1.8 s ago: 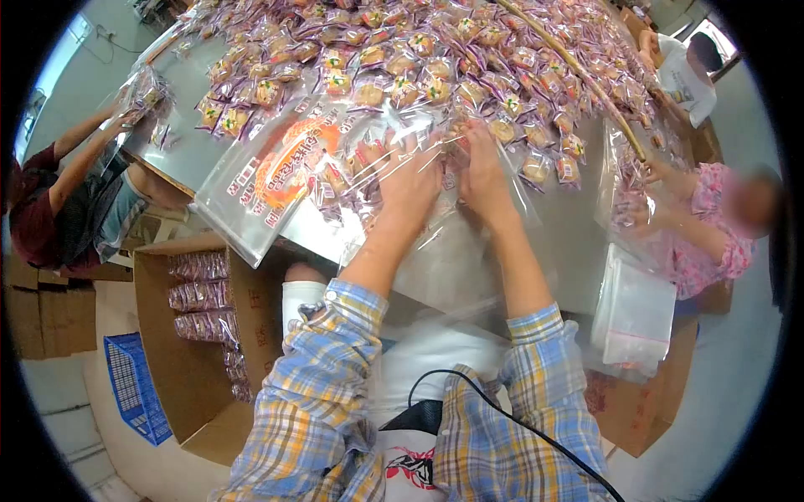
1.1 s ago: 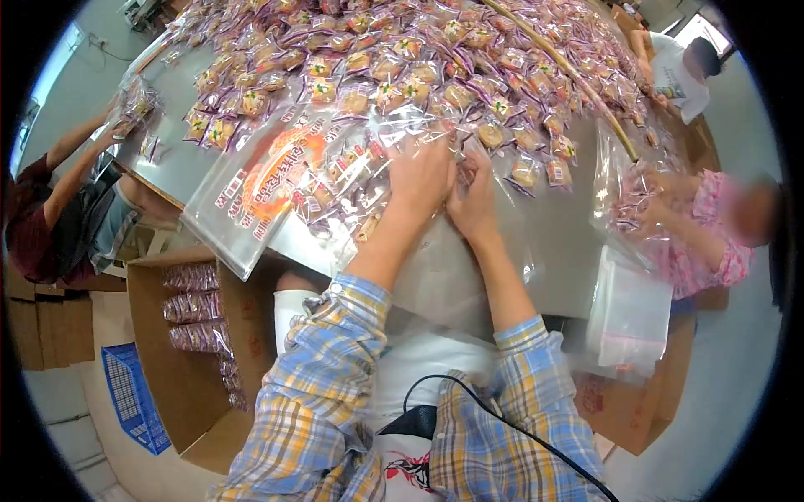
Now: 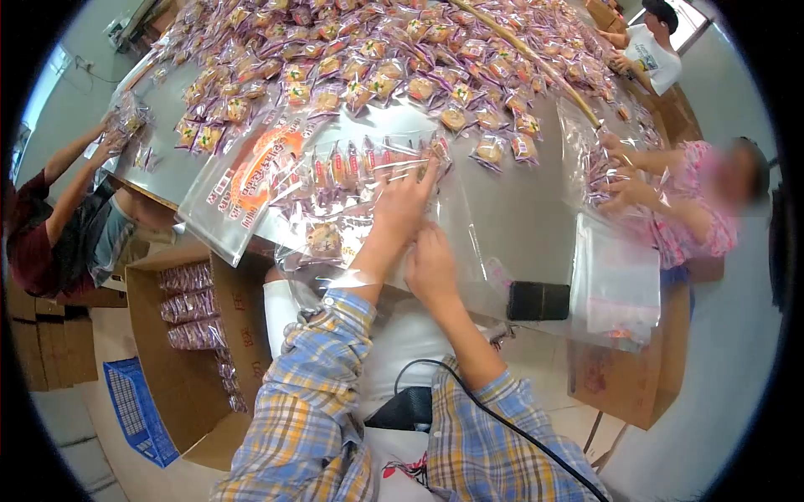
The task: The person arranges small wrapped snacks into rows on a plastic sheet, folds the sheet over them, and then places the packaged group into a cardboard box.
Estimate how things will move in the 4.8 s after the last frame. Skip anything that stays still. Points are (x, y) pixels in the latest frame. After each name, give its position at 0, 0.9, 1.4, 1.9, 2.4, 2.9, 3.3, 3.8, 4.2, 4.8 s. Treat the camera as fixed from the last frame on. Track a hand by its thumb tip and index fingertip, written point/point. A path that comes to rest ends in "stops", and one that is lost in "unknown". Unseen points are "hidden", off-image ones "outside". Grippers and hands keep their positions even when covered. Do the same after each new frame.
clear plastic bag: (383, 226) (372, 224) (374, 234) (375, 234) (373, 228) (365, 222) (369, 221) (369, 221) (361, 225) (364, 243)
row of wrapped snacks: (364, 167) (364, 172) (355, 175) (350, 177) (350, 176) (343, 172) (344, 171) (341, 167) (352, 170) (365, 181)
left hand: (420, 202)/(433, 161) (415, 184)/(405, 154) (400, 187)/(399, 154) (405, 194)/(397, 162) (388, 185)/(391, 164) (380, 176)/(378, 156) (375, 182)/(377, 157) (377, 180)/(377, 147) (380, 181)/(380, 155) (414, 197)/(402, 158)
right hand: (415, 250)/(418, 226) (412, 266)/(417, 241) (417, 192)/(412, 162) (427, 186)/(419, 161) (424, 176)/(422, 163) (401, 186)/(391, 148) (402, 174)/(397, 157) (388, 183)/(392, 149) (394, 256)/(408, 223) (389, 271)/(402, 244)

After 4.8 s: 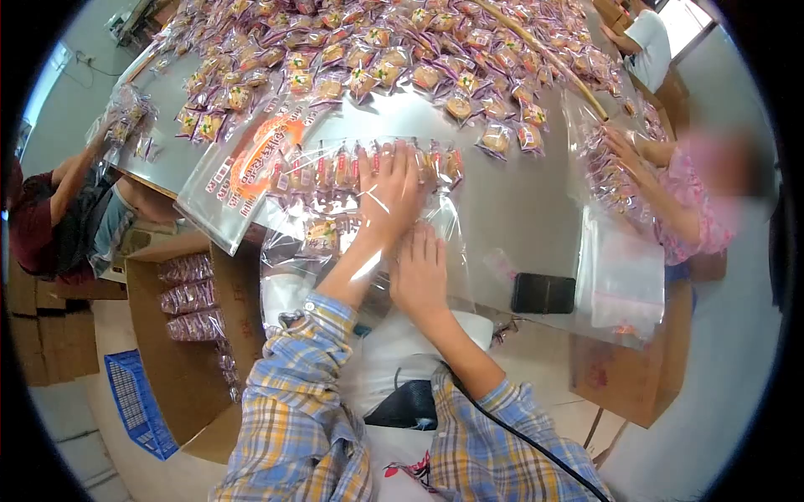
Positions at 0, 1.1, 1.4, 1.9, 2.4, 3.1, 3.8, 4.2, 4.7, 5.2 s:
clear plastic bag: (367, 232) (372, 225) (367, 229) (370, 227) (366, 221) (367, 217) (385, 205) (376, 197) (377, 201) (388, 210)
row of wrapped snacks: (368, 168) (371, 168) (369, 166) (370, 165) (361, 157) (362, 152) (377, 147) (374, 141) (372, 141) (379, 147)
left hand: (419, 186)/(406, 145) (428, 186)/(431, 154) (423, 180)/(431, 153) (372, 203)/(364, 164) (349, 187)/(343, 147) (353, 166)/(351, 138) (382, 164)/(387, 133) (381, 165)/(384, 134) (386, 163)/(384, 129) (336, 303)/(293, 280)
right hand: (392, 261)/(406, 233) (393, 265)/(407, 233) (396, 266)/(410, 235) (397, 252)/(410, 217) (372, 179)/(367, 146) (379, 163)/(374, 132) (410, 161)/(404, 137) (407, 152)/(403, 131) (410, 181)/(412, 144) (372, 209)/(367, 175)

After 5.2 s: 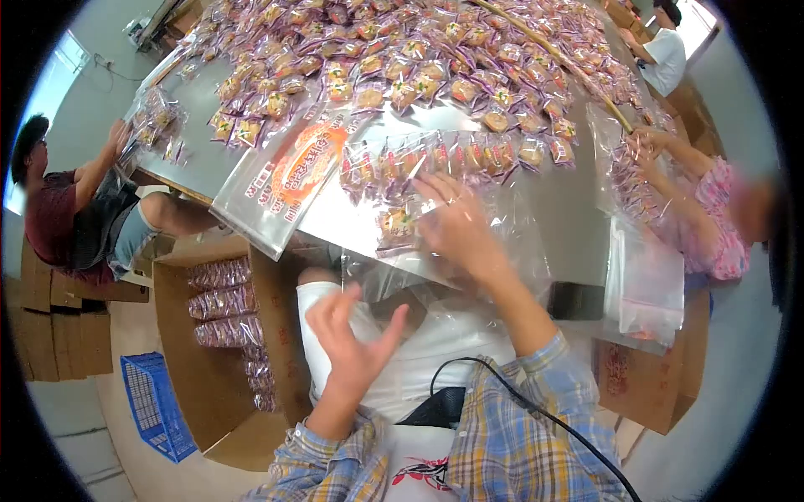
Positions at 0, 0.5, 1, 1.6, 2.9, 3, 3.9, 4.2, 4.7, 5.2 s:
clear plastic bag: (440, 220) (432, 219) (434, 219) (434, 223) (438, 235) (440, 238) (429, 233) (428, 235) (430, 234) (436, 232)
purple-edged wrapped snack: (397, 223) (397, 223) (397, 223) (388, 226) (390, 240) (391, 239) (397, 220) stops
left hand: (393, 309)/(356, 286) (350, 292)/(345, 271) (352, 294)/(346, 278) (357, 298)/(344, 275) (361, 321)/(338, 297) (359, 320)/(342, 302) (341, 321)/(330, 320) (335, 316)/(326, 307) (343, 323)/(336, 314) (351, 324)/(339, 312)
right hand: (423, 219)/(420, 185) (393, 185)/(384, 159) (405, 182)/(395, 157) (377, 195)/(362, 162) (394, 265)/(403, 220) (397, 270)/(400, 226) (412, 171)/(414, 145) (432, 188)/(433, 149) (417, 180)/(416, 154) (406, 195)/(397, 161)

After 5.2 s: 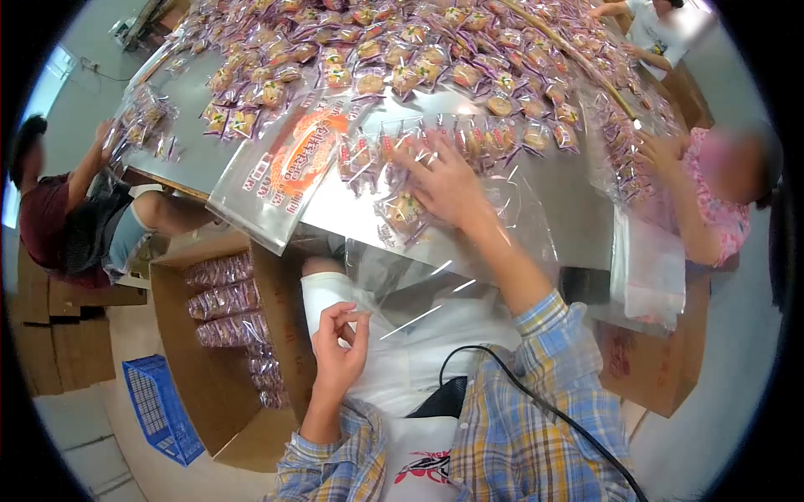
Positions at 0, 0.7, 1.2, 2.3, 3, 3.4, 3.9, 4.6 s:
clear plastic bag: (446, 220) (446, 219) (448, 216) (466, 208) (464, 212) (460, 215) stops
purple-edged wrapped snack: (403, 213) (390, 213) (377, 225) (391, 236) (383, 234) (379, 231) stops
left hand: (363, 318)/(350, 306) (374, 303)/(350, 272) (374, 316)/(351, 278) (402, 308)/(402, 305) (380, 311)/(350, 282) (336, 289)/(311, 271) (345, 265)/(325, 257) (337, 248)/(320, 244)
right hand: (413, 182)/(404, 147) (378, 225)/(397, 199) (362, 243)/(372, 202) (390, 258)/(398, 227) (390, 263)/(400, 213) (379, 258)/(392, 216) (512, 118)/(537, 84) (490, 100)/(519, 69)

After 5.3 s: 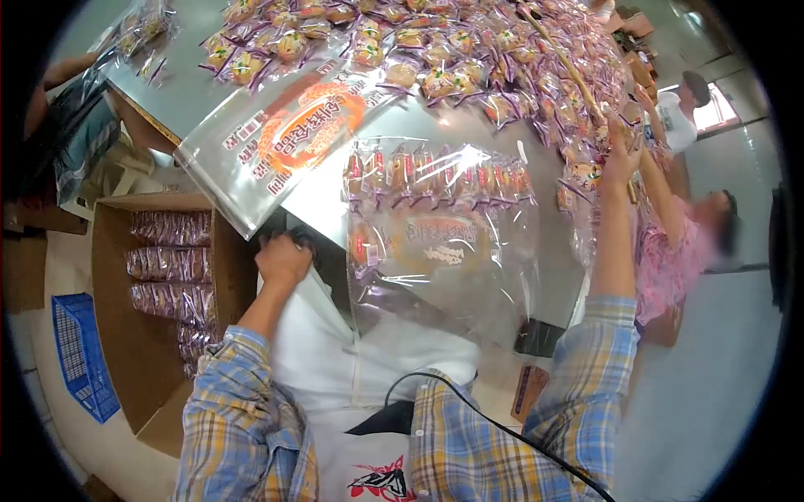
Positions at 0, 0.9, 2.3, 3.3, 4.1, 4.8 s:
purple-edged wrapped snack: (626, 125) (429, 401) (427, 221) (453, 240) (425, 231) (410, 234)
purple-edged wrapped snack: hidden (420, 407) (478, 247) (496, 248) (504, 253) (504, 253)
purple-edged wrapped snack: hidden (449, 443) (478, 342) (516, 344) stops
left hand: (305, 243)/(290, 245) (366, 323)/(367, 319) (384, 341)/(376, 330) (439, 305)/(418, 279) (418, 297)/(360, 265) (411, 300)/(372, 267)
right hand: (609, 119)/(625, 116) (431, 415)/(436, 387) (460, 274)/(462, 224) (483, 272)/(500, 246) (447, 249)/(456, 224) (415, 231)/(431, 212)

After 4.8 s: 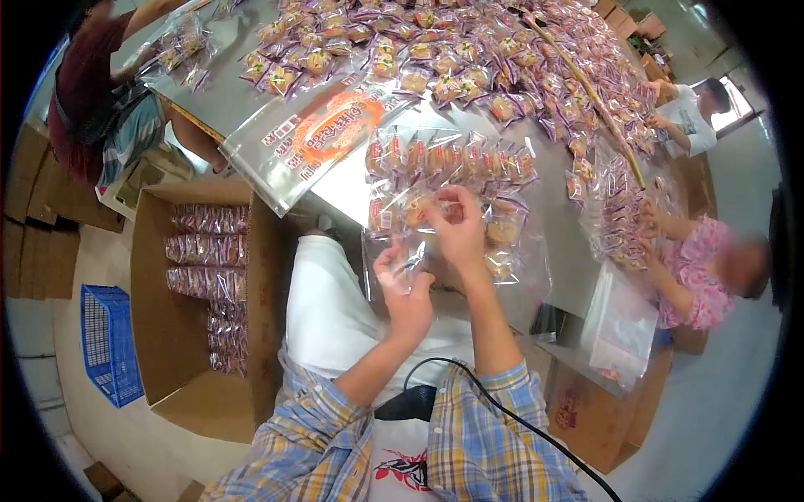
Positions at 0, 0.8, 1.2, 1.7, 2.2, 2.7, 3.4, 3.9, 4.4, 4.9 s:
purple-edged wrapped snack: (421, 211) (410, 211) (412, 213) (404, 210) (405, 206) stops
purple-edged wrapped snack: (504, 223) (504, 223) (503, 217) (430, 211) (433, 214) (426, 206) stops
purple-edged wrapped snack: hidden hidden hidden (501, 226) (501, 226) (501, 226) (499, 227) (462, 215) (455, 220) (453, 216)
purple-edged wrapped snack: (499, 266) (499, 266) (499, 266) (499, 266) (499, 266) (499, 266) (499, 266) (499, 264) (500, 262) (493, 228)
left hand: (423, 271)/(388, 241) (424, 264)/(406, 238) (427, 260)/(394, 237) (432, 264)/(411, 231) (432, 260)/(396, 218) (420, 262)/(408, 223) (430, 239)/(435, 213) (430, 239)/(437, 211) (442, 237)/(447, 216) (438, 252)/(455, 222)
right hand: (425, 208)/(440, 193) (435, 240)/(439, 212) (495, 221)/(509, 202) (440, 238)/(465, 220) (426, 241)/(443, 208) (433, 235)/(445, 203) (483, 237)/(499, 213) (451, 242)/(462, 217) (491, 266)/(510, 231) (477, 225)/(483, 210)

